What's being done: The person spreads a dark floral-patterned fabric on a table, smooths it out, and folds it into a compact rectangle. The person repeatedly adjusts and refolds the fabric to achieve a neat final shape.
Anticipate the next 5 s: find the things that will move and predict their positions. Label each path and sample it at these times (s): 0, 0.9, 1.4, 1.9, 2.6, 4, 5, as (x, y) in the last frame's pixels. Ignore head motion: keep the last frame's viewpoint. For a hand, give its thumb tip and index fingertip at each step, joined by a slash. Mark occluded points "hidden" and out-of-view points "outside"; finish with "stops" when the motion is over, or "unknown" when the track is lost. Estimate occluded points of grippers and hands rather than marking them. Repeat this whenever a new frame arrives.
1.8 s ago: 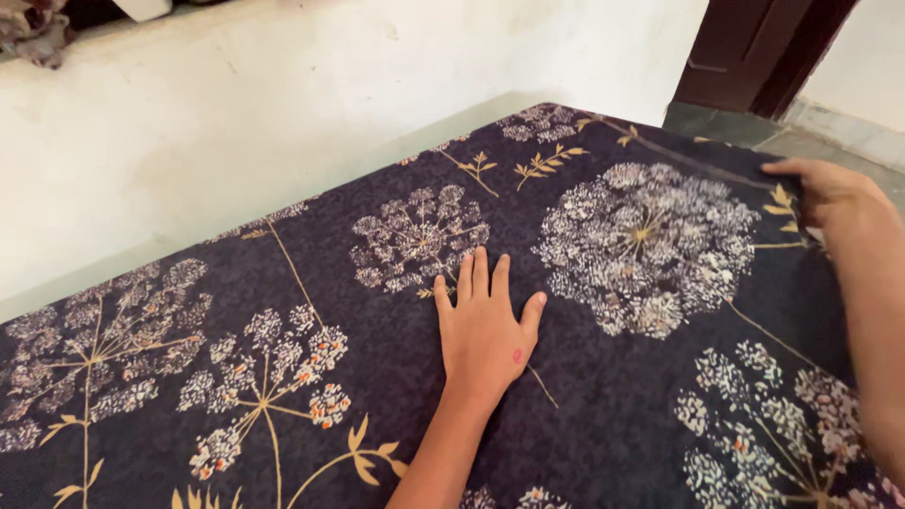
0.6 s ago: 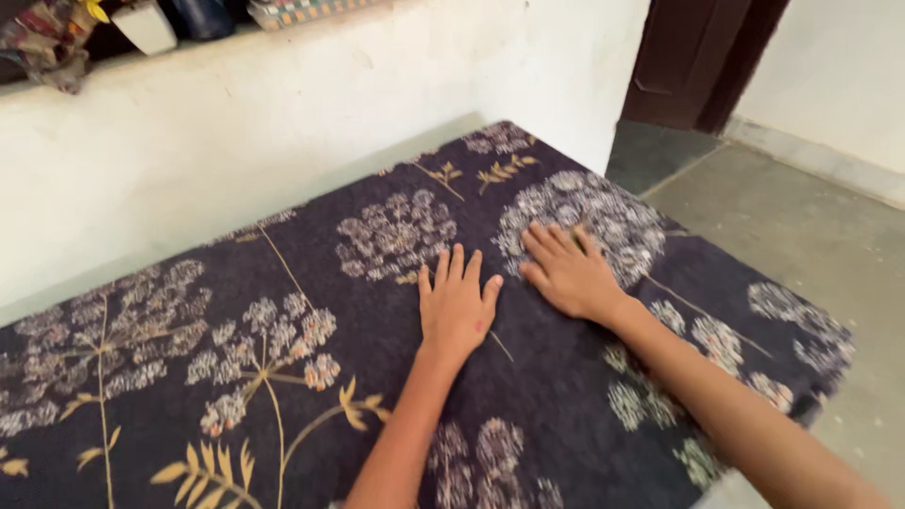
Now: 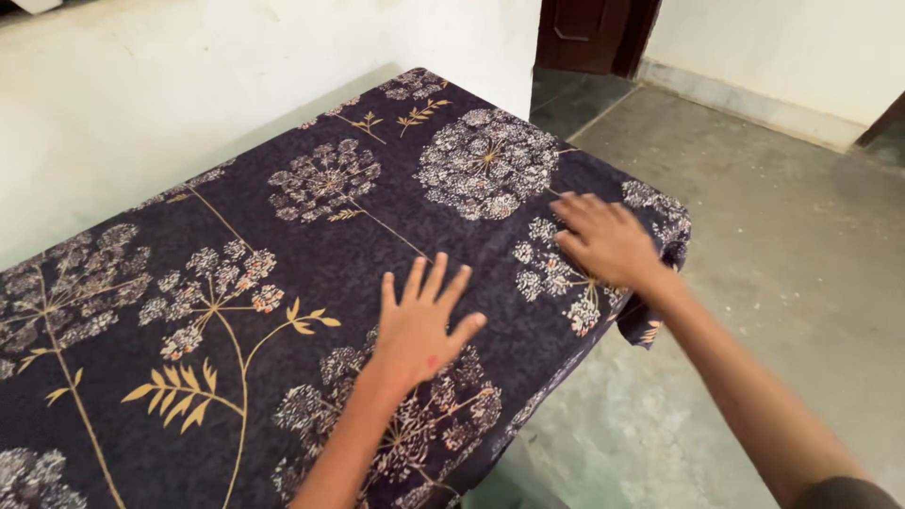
dark floral-patterned fabric: (342, 279) (340, 279) (337, 276) (337, 270) (342, 277) (331, 284) (305, 305)
left hand: (476, 316)/(458, 264) (444, 233)/(412, 204) (431, 236)/(409, 211) (421, 235)/(406, 212) (534, 279)/(555, 275) (354, 399)/(317, 347) (210, 383)/(183, 357)
right hand: (565, 237)/(566, 201) (677, 293)/(669, 305) (668, 310)/(630, 301) (678, 318)/(668, 310) (603, 216)/(613, 182) (414, 265)/(414, 217) (298, 441)/(243, 402)

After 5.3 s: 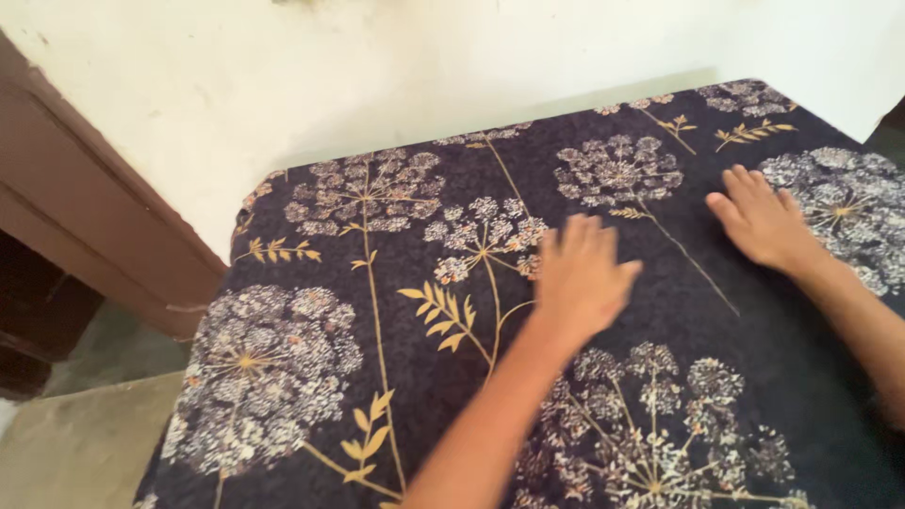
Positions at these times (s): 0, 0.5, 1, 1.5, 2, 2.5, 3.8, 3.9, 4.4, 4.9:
dark floral-patterned fabric: (601, 276) (584, 285) (586, 281) (583, 273) (578, 273) (572, 272) (541, 297) (539, 295) (539, 289) (542, 282)
left hand: (634, 265)/(604, 228) (416, 240)/(372, 219) (561, 245)/(527, 213) (584, 291)/(541, 244) (680, 338)/(627, 276) (704, 329)/(661, 268) (197, 408)/(186, 427) (181, 412)/(201, 433) outside/(139, 480) outside/(122, 499)
right hand: (707, 204)/(718, 176) outside (734, 265)/(761, 230) (881, 274)/outside outside (876, 234)/outside (605, 285)/(609, 241) stops

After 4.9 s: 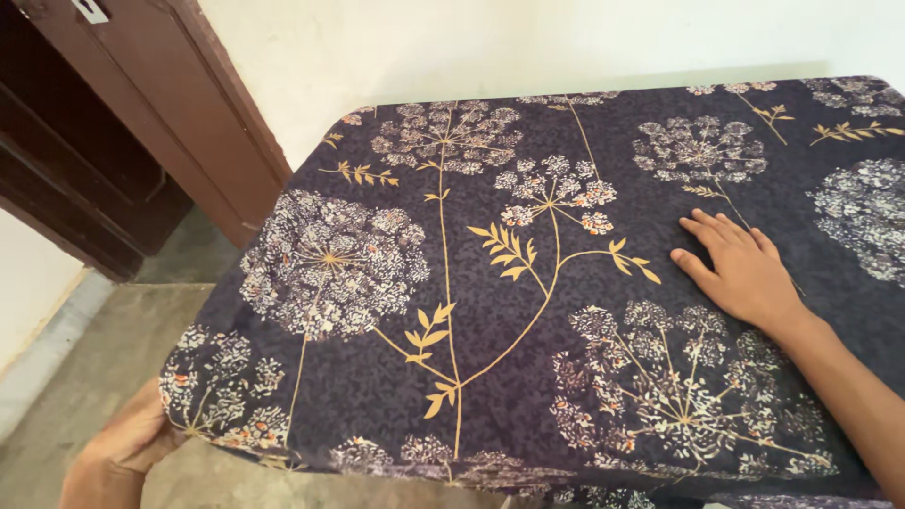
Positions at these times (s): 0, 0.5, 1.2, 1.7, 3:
left hand: (192, 379)/(217, 368) (191, 390)/(211, 378) (170, 389)/(201, 385) (163, 389)/(208, 388) (191, 399)/(205, 401)

